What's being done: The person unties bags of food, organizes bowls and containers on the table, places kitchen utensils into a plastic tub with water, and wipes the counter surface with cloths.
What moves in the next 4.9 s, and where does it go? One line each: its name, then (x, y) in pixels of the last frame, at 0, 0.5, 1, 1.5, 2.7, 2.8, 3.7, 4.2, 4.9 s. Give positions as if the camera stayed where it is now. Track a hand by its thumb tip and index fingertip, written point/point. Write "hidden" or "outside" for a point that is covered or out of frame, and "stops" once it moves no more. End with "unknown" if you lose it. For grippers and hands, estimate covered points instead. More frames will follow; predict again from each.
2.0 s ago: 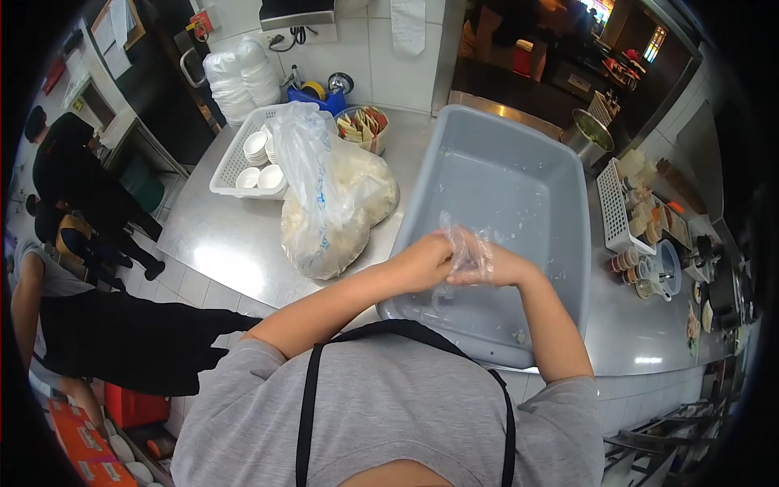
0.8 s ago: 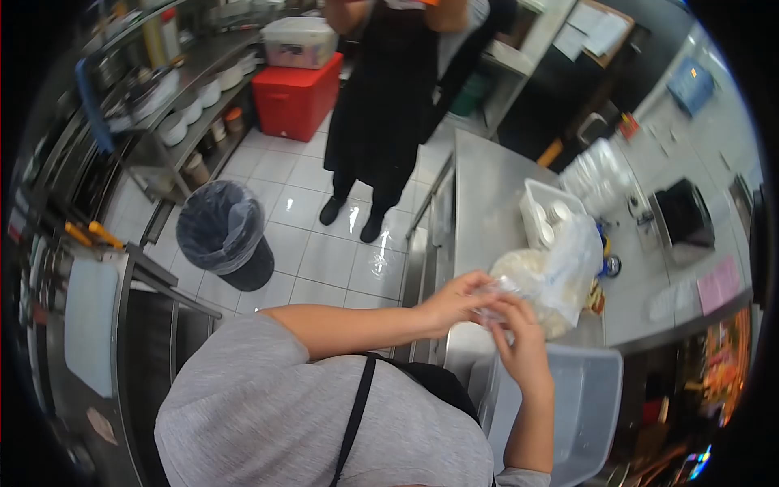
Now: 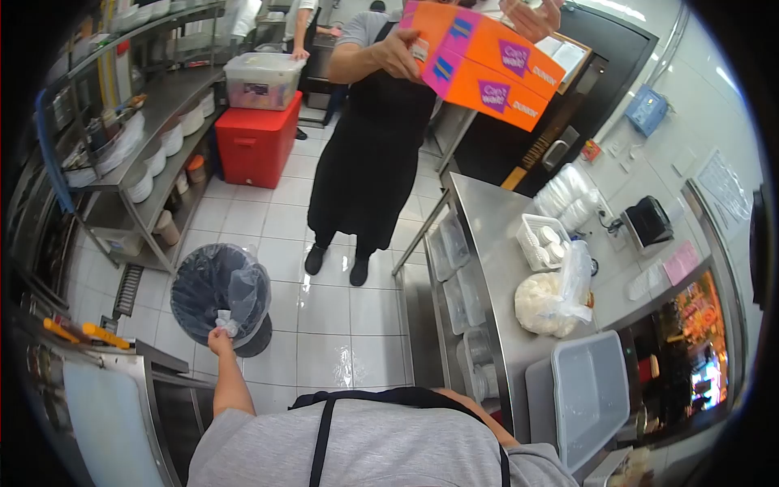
larger plastic bag of white food: (542, 304) (542, 304) (542, 304) (542, 304) (558, 309) (552, 311) (553, 322) (542, 322) (544, 329)
left hand: (223, 328)/(220, 325) (223, 304)/(219, 304) (378, 404)/(380, 397) (540, 340)/(534, 327) (597, 289)/(604, 273) (573, 295)/(583, 278) (555, 315)/(568, 293) (568, 295)/(565, 290) (570, 327)/(572, 324)
right hand: (425, 402)/(425, 398) (428, 425)/(433, 420) (569, 409)/(579, 398) (576, 444)/(577, 439) (610, 284)/(607, 280) (607, 279)/(605, 280) (595, 277)/(590, 275) (637, 273)/(636, 266) (582, 321)/(581, 317)

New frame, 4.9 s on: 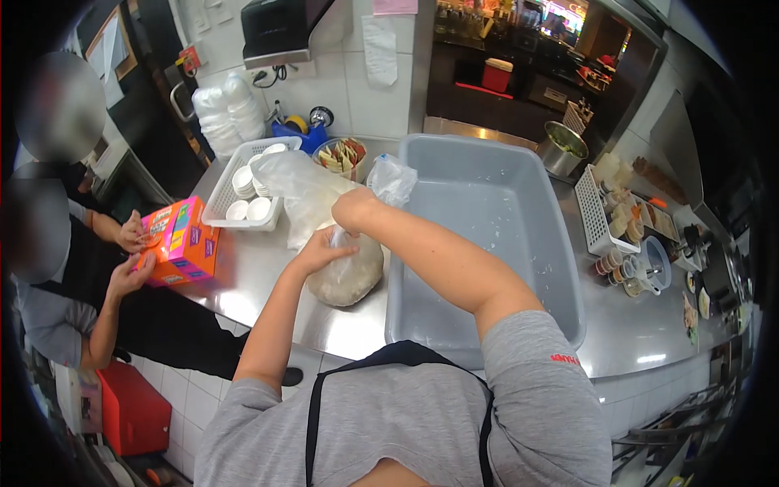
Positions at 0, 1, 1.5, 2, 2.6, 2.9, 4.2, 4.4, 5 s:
larger plastic bag of white food: (346, 270) (349, 266) (342, 157) (293, 244) (309, 275) (307, 273) (311, 271) (312, 272) (290, 258)
smaller plastic bag of white food: (314, 197) (314, 197) (314, 197) (314, 197) (314, 197) (314, 197) (314, 197) (314, 197) (334, 217)
left hand: (354, 252)/(355, 236) (336, 242)/(336, 240) (278, 82)/(285, 94) (286, 181)/(288, 183) (298, 241)/(297, 234) (299, 238)/(296, 227) (300, 242)/(291, 232) (296, 244)/(289, 235) (256, 240)/(258, 232)
right hand: (353, 227)/(349, 221) (385, 221)/(389, 219) (276, 186)/(276, 204) (301, 206)/(324, 228) (291, 232)/(302, 233) (285, 228)/(286, 228) (302, 232)/(303, 226) (298, 239)/(297, 230) (311, 170)/(320, 164)

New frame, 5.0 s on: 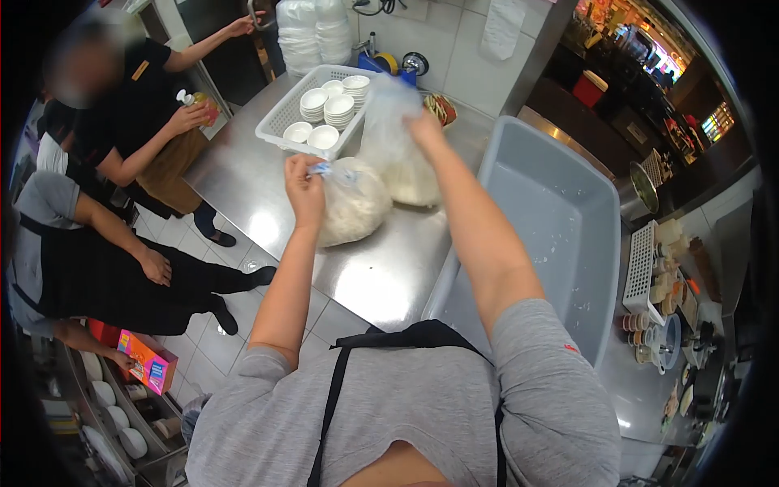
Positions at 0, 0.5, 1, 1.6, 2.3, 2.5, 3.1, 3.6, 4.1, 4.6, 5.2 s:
larger plastic bag of white food: (349, 203) (325, 196) stops
smaller plastic bag of white food: (409, 174) (445, 167) (476, 239) (475, 243) (465, 234) (473, 255) (452, 207) (372, 262) (377, 269) (384, 254) (394, 253)
left hand: (317, 172)/(322, 165) (402, 160)/(354, 87) (486, 141)/(473, 122) (523, 219)/(528, 181) (501, 203)/(510, 194) (536, 218)/(544, 210) (504, 146)/(489, 139) (403, 239)/(404, 217) (392, 251)/(402, 224) (378, 216)/(379, 205) (392, 226)/(386, 210)
right hand: (399, 116)/(409, 112) (447, 25)/(434, 28) (565, 27)/(555, 31) (571, 194)/(569, 192) (574, 213)/(570, 206) (600, 211)/(598, 199) (504, 173)/(518, 181) (397, 232)/(388, 210) (393, 247)/(391, 220) (384, 235)/(391, 216) (398, 207)/(394, 194)

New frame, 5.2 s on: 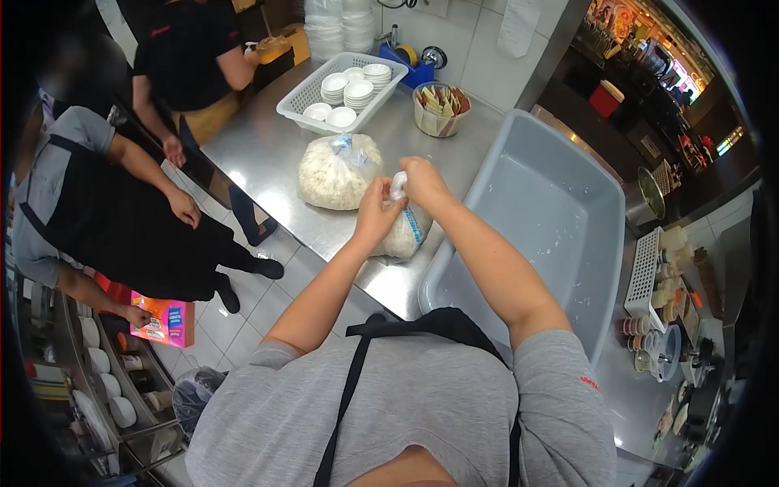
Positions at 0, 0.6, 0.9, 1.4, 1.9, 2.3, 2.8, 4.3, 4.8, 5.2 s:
smaller plastic bag of white food: (400, 228) (407, 137) (403, 133) (396, 128) stops
left hand: (400, 200)/(395, 184) (396, 102)/(397, 93) (404, 114)/(412, 104) (440, 193)/(440, 180) (477, 133)/(481, 130) (463, 135)/(466, 128) (434, 116)/(431, 116) (418, 176)/(416, 172) (492, 148)/(491, 146) (500, 246)/(509, 246)
right hand: (407, 184)/(405, 171) (488, 252)/(482, 222) (507, 277)/(506, 260) (516, 276)/(517, 263) (515, 281)/(517, 269) (515, 287)/(517, 273) (522, 284)/(523, 271) (542, 254)/(547, 240) (559, 257)/(562, 248) (591, 284)/(597, 277)

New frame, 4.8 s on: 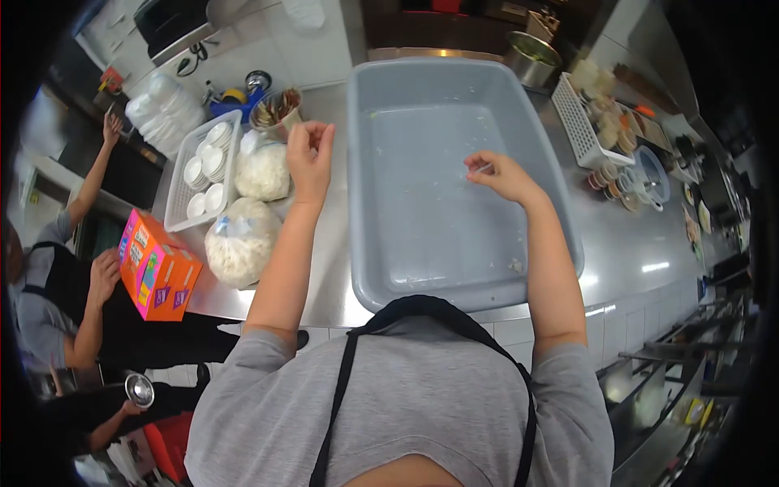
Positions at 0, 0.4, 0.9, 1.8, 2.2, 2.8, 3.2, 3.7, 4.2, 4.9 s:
small white sauce bowl: (197, 206) (197, 206) (197, 206) (197, 206) (192, 212) (175, 150) (145, 162) hidden hidden hidden
short stack of small white bowls: (215, 197) (215, 197) (215, 197) (215, 197) (215, 197) (215, 197) (216, 204) (183, 167) (193, 137) (200, 138)
left hand: (330, 136)/(328, 134) (401, 213)/(410, 207) (390, 216)/(429, 184) (270, 238)/(258, 184) (146, 253)/(135, 232) (150, 239)/(145, 221) (154, 238)/(149, 222) (154, 241)/(151, 226) unknown
right hand: (470, 178)/(470, 167) (519, 182)/(522, 169) (525, 204)/(525, 200) (227, 162)/(219, 151) (206, 216)/(191, 213) (197, 156)/(190, 140) (223, 203)/(204, 207) (186, 174)/(171, 166) (189, 155)/(186, 139) (308, 101)/(311, 103)

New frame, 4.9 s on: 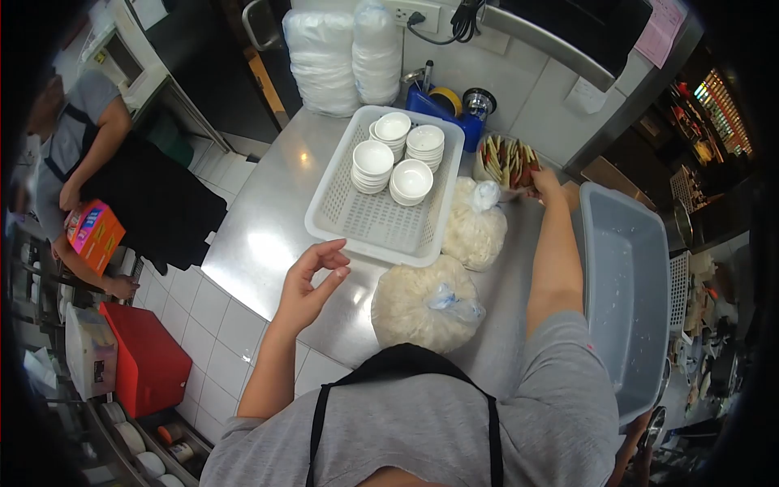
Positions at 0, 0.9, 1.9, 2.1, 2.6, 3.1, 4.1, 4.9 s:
large gray plastic tub: (623, 292) (623, 292) (623, 292) (623, 292) (623, 292) (623, 292) (624, 327) (636, 348)
clear round container of sauce packets: (508, 167) (375, 195) (389, 209) stops
left hand: (347, 273)/(344, 244) (301, 258)/(299, 237) (468, 335)/(486, 274) (543, 358)/(562, 293) outside/(642, 479) (666, 458)/(674, 426) (620, 414)/(637, 400) (623, 442)/(631, 420)
right hand: (528, 169)/(524, 168) (407, 179)/(403, 186) (515, 366)/(518, 337) (535, 428)/(545, 401) outside outside (662, 461)/(661, 459) unknown

